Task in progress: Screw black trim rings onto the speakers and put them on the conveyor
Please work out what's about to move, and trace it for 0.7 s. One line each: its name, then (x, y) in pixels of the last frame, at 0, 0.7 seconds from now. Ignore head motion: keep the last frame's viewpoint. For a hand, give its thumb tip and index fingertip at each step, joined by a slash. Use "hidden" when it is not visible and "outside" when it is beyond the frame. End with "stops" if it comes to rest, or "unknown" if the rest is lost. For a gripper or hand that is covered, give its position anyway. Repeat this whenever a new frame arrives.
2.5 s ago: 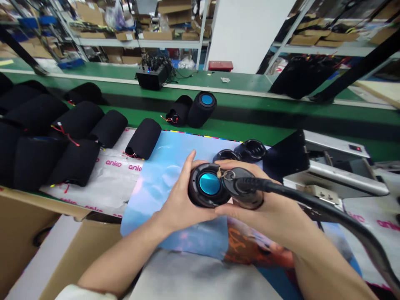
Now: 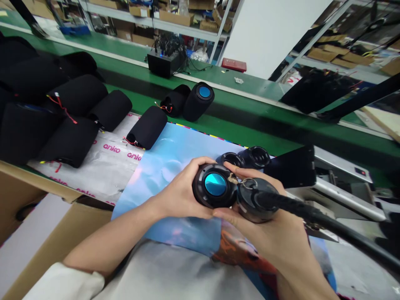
left hand: (224, 225)/(216, 165) (226, 251)/(216, 150)
right hand: (215, 202)/(232, 170) (213, 207)/(224, 168)

